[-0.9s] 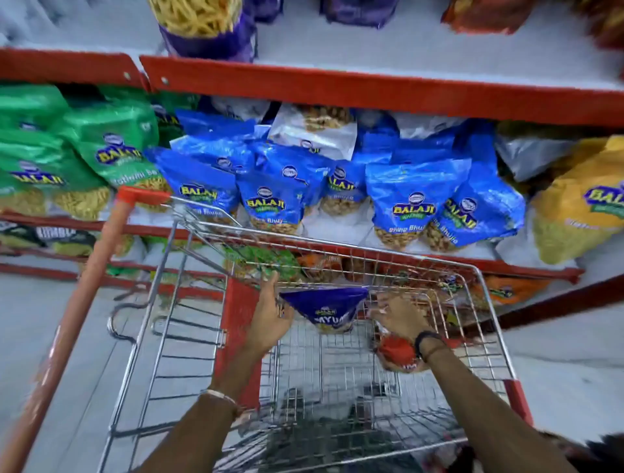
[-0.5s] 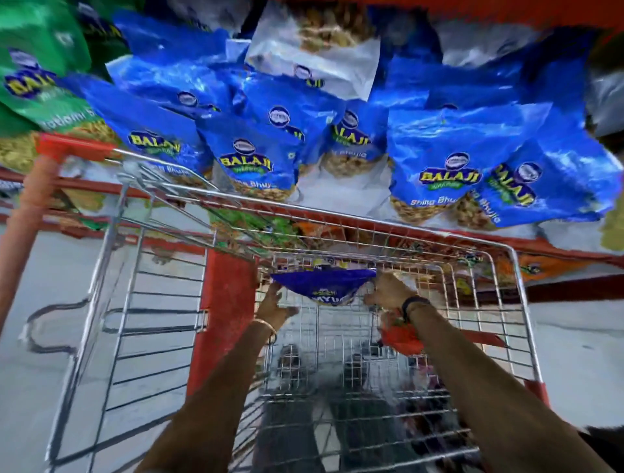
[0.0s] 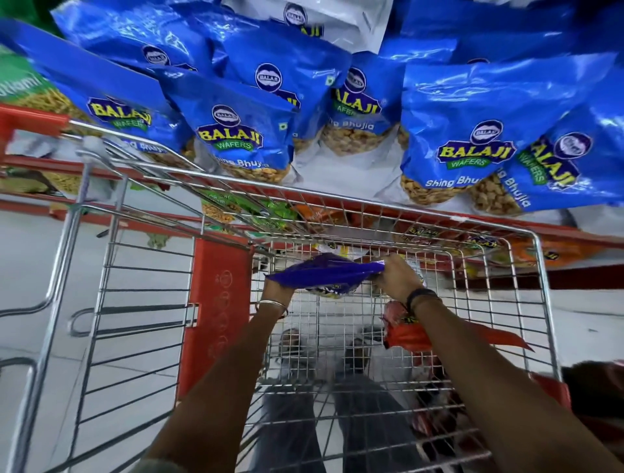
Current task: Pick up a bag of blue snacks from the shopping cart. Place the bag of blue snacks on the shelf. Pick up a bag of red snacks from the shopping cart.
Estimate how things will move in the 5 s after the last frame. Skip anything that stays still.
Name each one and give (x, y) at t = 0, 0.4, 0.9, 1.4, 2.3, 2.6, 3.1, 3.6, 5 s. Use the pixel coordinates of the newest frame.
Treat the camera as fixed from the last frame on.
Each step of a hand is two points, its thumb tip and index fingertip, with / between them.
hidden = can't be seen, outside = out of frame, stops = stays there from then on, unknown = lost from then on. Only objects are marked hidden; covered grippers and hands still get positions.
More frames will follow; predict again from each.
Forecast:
blue-purple Numyums snack bag: (327, 276) (330, 275) (394, 141) hidden hidden hidden hidden hidden hidden
red Numyums snack bag: (414, 334) (414, 334) (414, 334) (414, 334) (414, 334) (414, 334) (414, 334) (414, 334) (510, 305)
left hand: (281, 276)/(305, 276) (287, 277)/(285, 261) (231, 124)/(225, 148) unknown
right hand: (371, 274)/(370, 276) (378, 276)/(377, 271) (556, 143)/(590, 187) unknown

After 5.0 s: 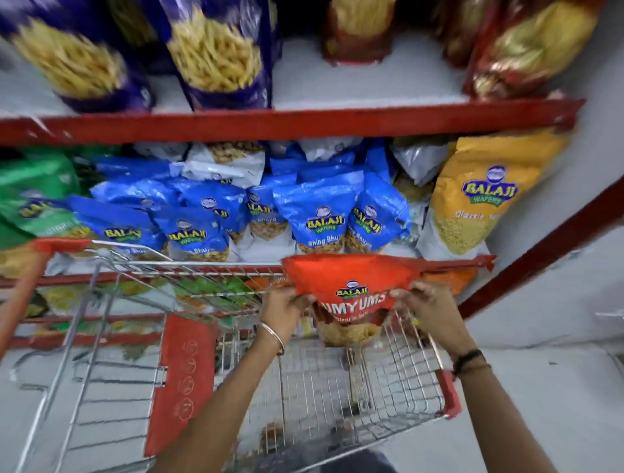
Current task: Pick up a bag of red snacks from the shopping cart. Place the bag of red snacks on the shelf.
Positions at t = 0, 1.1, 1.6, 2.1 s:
red Numyums snack bag: (351, 298) outside outside outside
left hand: (317, 296)/(315, 302) outside outside outside
right hand: (391, 292)/(411, 306) outside outside outside/(406, 15)

